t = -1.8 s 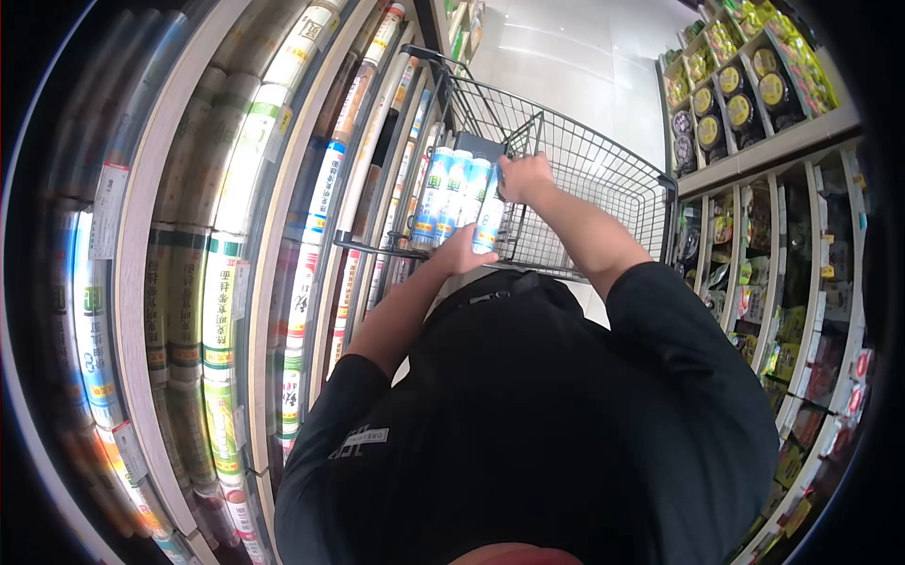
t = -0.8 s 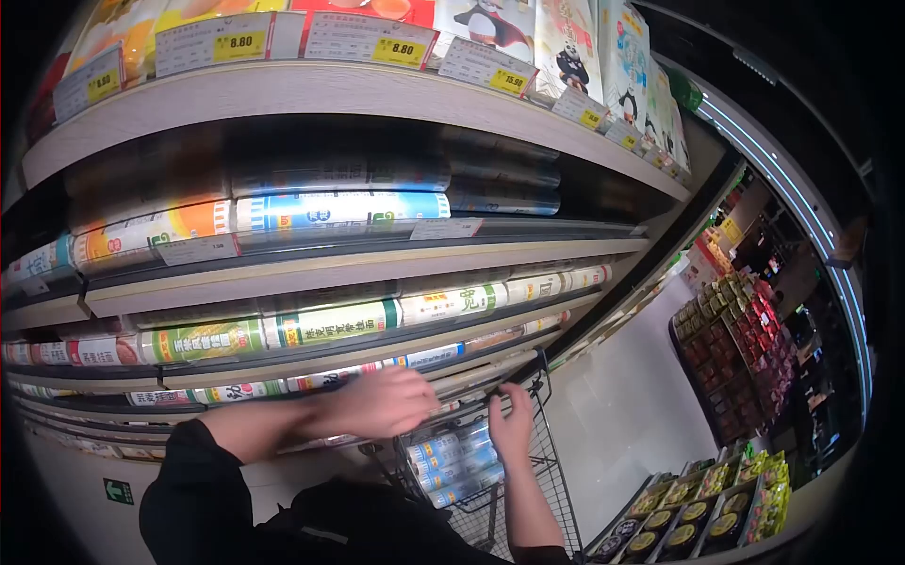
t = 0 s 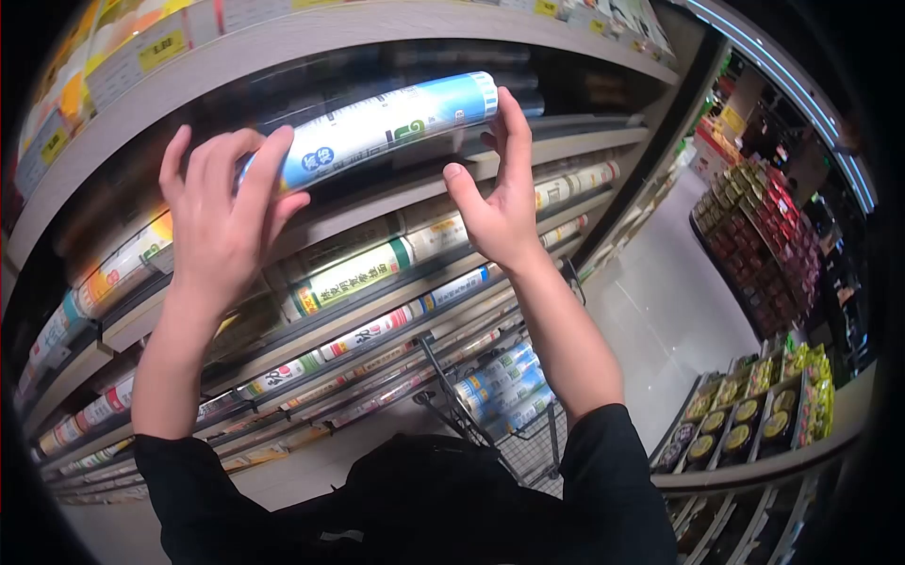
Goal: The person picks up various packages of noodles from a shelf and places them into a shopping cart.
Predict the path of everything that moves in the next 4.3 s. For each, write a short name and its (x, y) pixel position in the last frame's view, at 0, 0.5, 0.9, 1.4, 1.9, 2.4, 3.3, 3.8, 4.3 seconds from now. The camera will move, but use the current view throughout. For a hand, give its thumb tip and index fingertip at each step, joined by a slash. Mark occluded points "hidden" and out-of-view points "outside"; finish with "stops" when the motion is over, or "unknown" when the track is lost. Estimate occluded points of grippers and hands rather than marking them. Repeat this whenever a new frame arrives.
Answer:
black wire shopping cart: (523, 417) (523, 417) (523, 417) (523, 417) (515, 410) (494, 457) (403, 513) (419, 498) (419, 498)
blue and white noodle roll: (371, 131) (534, 355) (528, 391) (518, 399) (319, 510) stops
orange and white noodle roll: hidden hidden hidden hidden (136, 205) (136, 205) (136, 205) (119, 229) (85, 274)
left hand: (293, 196)/(284, 129) (501, 384)/(497, 361) (504, 413)/(500, 392) (501, 419)/(501, 400) (450, 380)/(450, 364) (413, 407)/(415, 395) (303, 446)/(314, 433) (65, 300)/(63, 275) (68, 338)/(48, 316)
right hand: (450, 169)/(502, 91) (558, 332)/(564, 320) (540, 375)/(549, 366) (537, 384)/(552, 364) (577, 390)/(579, 395) (557, 412)/(554, 417) (469, 450)/(497, 442) (160, 194)/(196, 167) (139, 248)/(167, 170)

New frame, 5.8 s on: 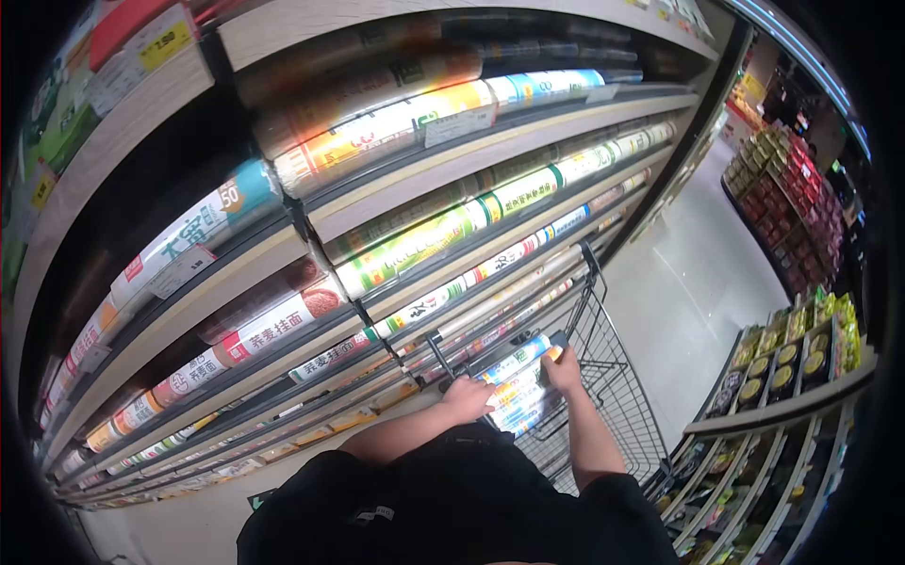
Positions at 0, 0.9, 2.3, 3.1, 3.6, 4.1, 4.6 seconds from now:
orange and white noodle roll: (365, 92) (365, 93) (529, 355) (524, 349) (521, 354) (512, 358) (512, 358)
left hand: (492, 411)/(487, 396) (293, 145)/(254, 131) (501, 388)/(494, 367) (497, 382)/(499, 358) (499, 381)/(497, 353) (483, 381)/(486, 360) (210, 312)/(197, 285)
right hand: (544, 357)/(559, 354) (487, 89)/(498, 61) (556, 332)/(565, 325) (542, 331)/(559, 317) (537, 333)/(562, 312) (534, 321)/(558, 304) (440, 255)/(438, 217)

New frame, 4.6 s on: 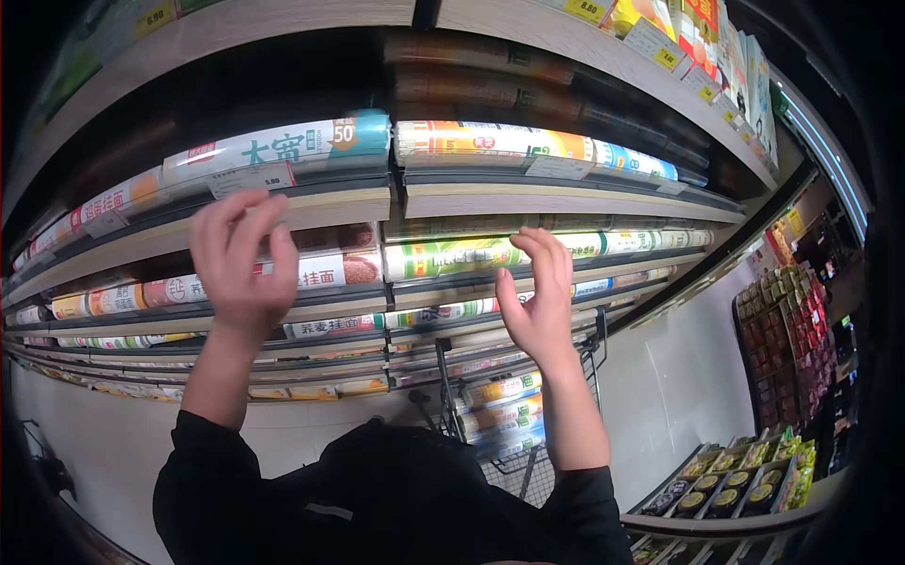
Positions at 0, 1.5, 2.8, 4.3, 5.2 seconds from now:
black wire shopping cart: (523, 445) (523, 445) (523, 445) (480, 475) (414, 486)
orange and white noodle roll: (488, 93) (508, 240) (509, 394) (380, 435) (380, 435)
left hand: (273, 233)/(277, 199) (441, 270)/(451, 216) (472, 427)/(486, 399) (408, 444)/(419, 415) (339, 455)/(349, 423)
right hand: (505, 273)/(518, 239) (631, 291)/(658, 256) (539, 379)/(542, 378) (513, 466)/(537, 465) (458, 485)/(486, 488)

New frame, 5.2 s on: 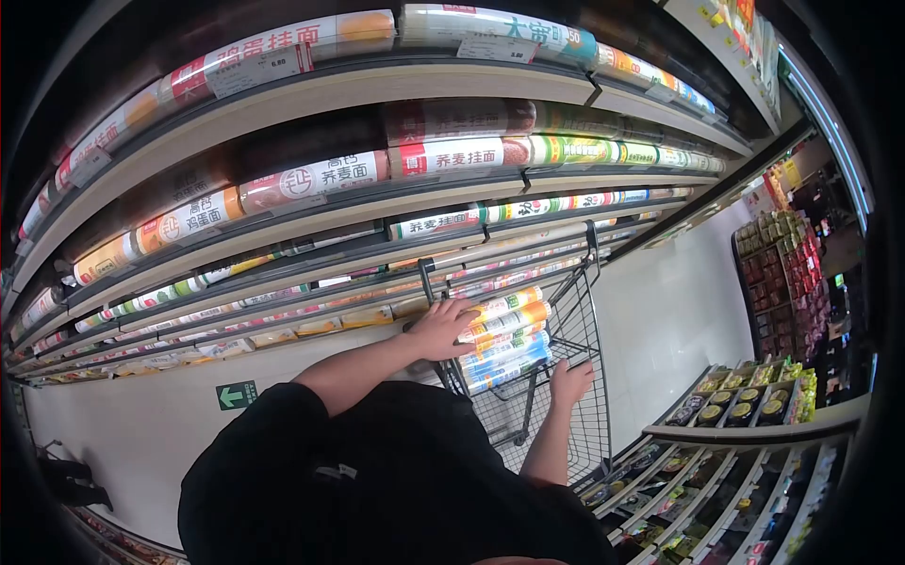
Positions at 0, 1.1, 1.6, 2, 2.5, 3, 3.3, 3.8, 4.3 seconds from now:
black wire shopping cart: (537, 367) (518, 359) stops
red and white buckwheat noodle roll: (460, 119) (470, 120) (506, 295) (599, 324) (560, 304) (558, 302) (561, 302) (568, 302) (581, 302)
red and white buckwheat noodle roll: hidden hidden hidden hidden (453, 123) (453, 123) (453, 123) (460, 125) (473, 248)
left hand: (473, 345)/(477, 311) (403, 128)/(385, 137) (518, 335)/(526, 261) (562, 350)/(584, 301) (463, 334)/(461, 301) (464, 333)/(456, 299) (442, 251)/(446, 234) (406, 143)/(384, 150) (489, 274)/(451, 213)
right hand: (566, 364)/(589, 364) (521, 132)/(549, 107) (521, 327)/(552, 303) (579, 331)/(610, 310) (550, 315)/(566, 300) (547, 309)/(569, 304) (554, 218)/(566, 201) (516, 127)/(529, 120) (492, 286)/(512, 265)

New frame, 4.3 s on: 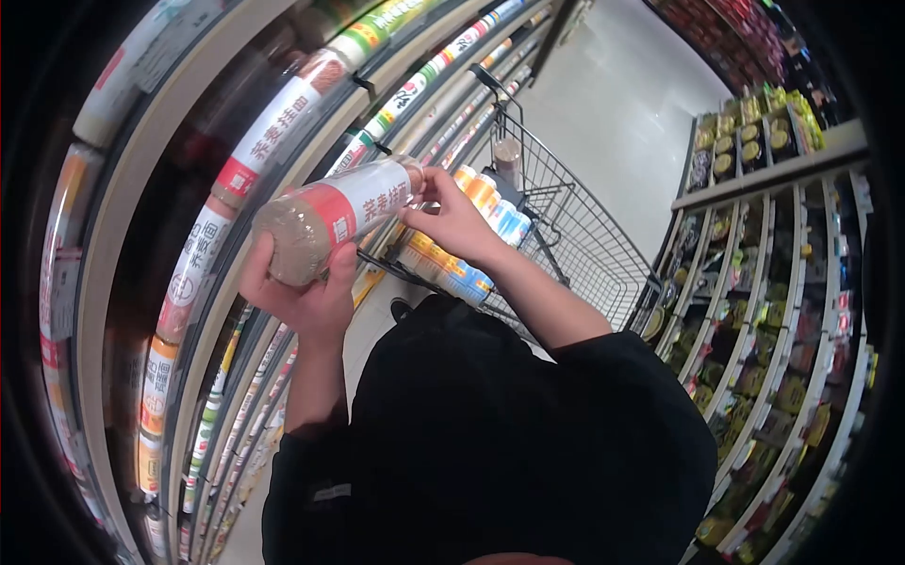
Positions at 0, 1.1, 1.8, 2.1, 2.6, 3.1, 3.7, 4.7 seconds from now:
red and white buckwheat noodle roll: (344, 209) (519, 159) (471, 164) (471, 164) (471, 164) hidden hidden hidden
red and white buckwheat noodle roll: hidden hidden hidden (226, 121) (234, 124) (237, 121) (239, 110) (373, 134)
left hand: (356, 243)/(263, 231) (412, 260)/(388, 227) (375, 247)/(365, 225) (211, 202)/(195, 196) (206, 140)/(183, 136) (205, 141)/(182, 138) (226, 158)/(214, 162) (207, 142)/(195, 130)
right hand: (400, 218)/(409, 176) (510, 176)/(512, 152) (472, 136)/(477, 109) (322, 89)/(303, 63) (237, 91)/(231, 72) (255, 107)/(262, 91) (257, 118)/(279, 96) (385, 164)/(375, 99)

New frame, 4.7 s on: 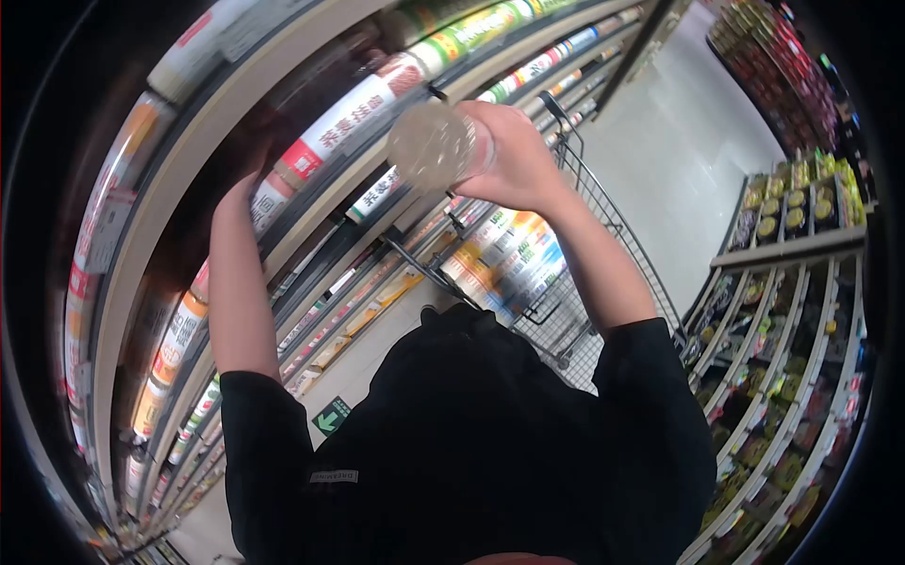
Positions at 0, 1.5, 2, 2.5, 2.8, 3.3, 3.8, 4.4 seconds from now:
red and white buckwheat noodle roll: (444, 145) (596, 189) (589, 211) (573, 208) (570, 208) (566, 214) stops
red and white buckwheat noodle roll: hidden (485, 177) (628, 147) (587, 176) (580, 182) (573, 183) (582, 198) (582, 198)
left hand: (278, 119)/(268, 105) (452, 236)/(430, 188) (588, 171)/(558, 114) (558, 195)/(541, 163) (554, 200)/(539, 169) (552, 206)/(540, 172) (441, 258)/(444, 246) (414, 6)/(390, 16)
right hand: (452, 177)/(452, 114) (584, 201)/(592, 148) (595, 169)/(603, 133) (567, 192)/(571, 169) (563, 194)/(561, 176) (562, 171)/(564, 173) (590, 251)/(599, 235) (613, 287)/(621, 279)

